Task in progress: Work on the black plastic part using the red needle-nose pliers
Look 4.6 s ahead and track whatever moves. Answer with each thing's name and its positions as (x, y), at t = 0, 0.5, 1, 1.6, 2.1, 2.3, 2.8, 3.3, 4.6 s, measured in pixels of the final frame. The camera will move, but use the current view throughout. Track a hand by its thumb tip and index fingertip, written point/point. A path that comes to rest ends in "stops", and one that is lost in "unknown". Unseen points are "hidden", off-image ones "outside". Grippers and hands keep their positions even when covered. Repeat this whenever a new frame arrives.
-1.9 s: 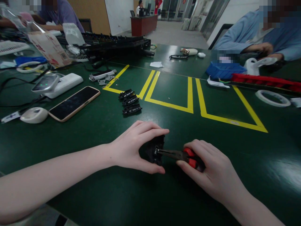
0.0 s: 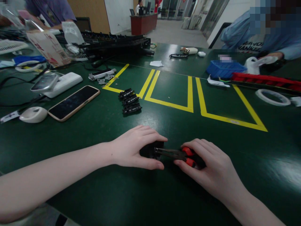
left hand: (164, 169)/(169, 141) (164, 168)/(168, 142) (164, 169)/(168, 142) (162, 172)/(169, 139) (162, 170)/(170, 138) (162, 170)/(170, 137) (161, 170)/(170, 138) (160, 169)/(168, 140) (161, 150)/(162, 145)
right hand: (177, 160)/(181, 151) (178, 160)/(182, 151) (178, 159)/(182, 151) (177, 160)/(182, 151) (177, 160)/(182, 152) (177, 161)/(181, 152) (176, 161)/(181, 153) (176, 159)/(182, 150) (178, 157)/(181, 143)

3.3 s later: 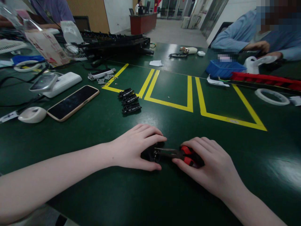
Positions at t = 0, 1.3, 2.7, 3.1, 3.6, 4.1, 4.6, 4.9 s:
red-handled needle-nose pliers: (180, 154) (182, 152) (193, 154) (193, 161) (186, 164) (183, 167) (180, 170) (180, 170)
black plastic part: (151, 153) (153, 148) (151, 147) (153, 154) (146, 167) (147, 172) (148, 175) (149, 172)
left hand: (160, 168)/(168, 140) (161, 150)/(162, 145) (156, 168)/(165, 131) (154, 182)/(167, 143) (146, 212)/(155, 167) (149, 218)/(154, 173) (149, 224)/(157, 172) (152, 216)/(160, 164)
right hand: (176, 159)/(182, 150) (178, 157)/(181, 143) (193, 151)/(188, 141) (187, 155)/(187, 151) (183, 157)/(183, 153) (183, 160)/(181, 157) (181, 164)/(177, 159) (181, 164)/(178, 160)

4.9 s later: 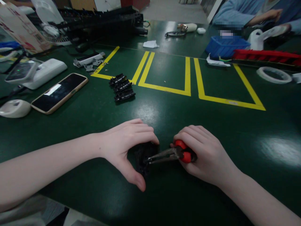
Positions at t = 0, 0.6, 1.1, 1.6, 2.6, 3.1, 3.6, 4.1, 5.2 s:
red-handled needle-nose pliers: (177, 153) (178, 153) (177, 152) (178, 152) (178, 151) (178, 150) (179, 150) (180, 150) (181, 145)
black plastic part: (144, 158) (146, 156) (148, 153) (149, 152) (148, 152) (148, 152) (148, 151) (148, 150) (148, 143)
left hand: (147, 198)/(156, 149) (148, 191)/(157, 146) (149, 187)/(160, 139) (152, 185)/(161, 136) (151, 186)/(159, 139) (150, 184)/(159, 139) (150, 182)/(159, 137) (152, 180)/(159, 137) (156, 166)/(160, 135)
right hand: (178, 148)/(175, 144) (176, 149)/(177, 148) (178, 149)/(178, 148) (178, 148)/(178, 147) (178, 147)/(178, 146) (178, 147)/(177, 145) (179, 147)/(179, 146) (180, 148)/(180, 147) (181, 144)/(181, 142)

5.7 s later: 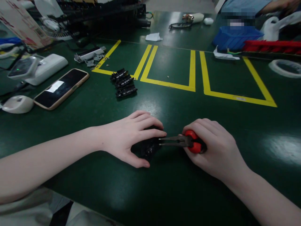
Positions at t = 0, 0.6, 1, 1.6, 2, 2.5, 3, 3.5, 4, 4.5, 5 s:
red-handled needle-nose pliers: (187, 141) (187, 140) (187, 138) (184, 138) (184, 139) (185, 140) (182, 144) (182, 144) (182, 145) (183, 146) (183, 147)
black plastic part: (147, 147) (151, 136) (151, 137) (147, 127) (148, 126) (155, 147) (157, 153) (158, 155) (158, 156) (158, 158) (158, 159)
left hand: (148, 166)/(166, 134) (144, 139)/(158, 122) (148, 152)/(161, 109) (154, 143)/(156, 104) (154, 140)/(152, 112) (160, 170)/(160, 132) (161, 180)/(160, 139) (158, 179)/(165, 139) (161, 182)/(163, 142) (156, 182)/(166, 144) (158, 183)/(168, 148)
right hand: (185, 138)/(185, 136) (185, 138)/(181, 130) (186, 138)/(182, 130) (181, 139)/(180, 129) (182, 138)/(180, 129) (182, 141)/(184, 135) (182, 143)/(182, 137) (181, 143)/(183, 139) (182, 143)/(184, 142) (184, 144)/(185, 144) (182, 145)/(184, 146)

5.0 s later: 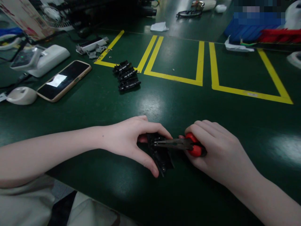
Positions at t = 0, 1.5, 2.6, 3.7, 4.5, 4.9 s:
black plastic part: (160, 154) (157, 153) (155, 150) stops
left hand: (160, 178)/(171, 144) (162, 172)/(166, 150) (162, 171)/(164, 148) (169, 175)/(160, 147) (171, 174)/(160, 145) (171, 173)/(163, 144)
right hand: (186, 142)/(188, 142) (185, 143)/(187, 144) (182, 142)/(185, 135) (193, 145)/(188, 136) (194, 136)/(187, 138) (195, 135)/(187, 139)

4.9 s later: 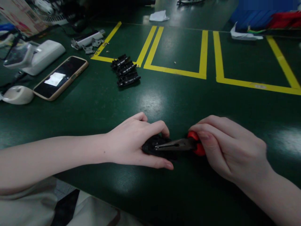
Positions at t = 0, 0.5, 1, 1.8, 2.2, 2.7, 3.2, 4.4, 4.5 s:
left hand: (175, 171)/(166, 141) (174, 170)/(165, 146) stops
right hand: (199, 131)/(191, 136) (197, 133)/(190, 137) (198, 132)/(190, 137) (198, 132)/(192, 137) (194, 135)/(190, 139) (194, 132)/(190, 137) (197, 132)/(191, 137) stops

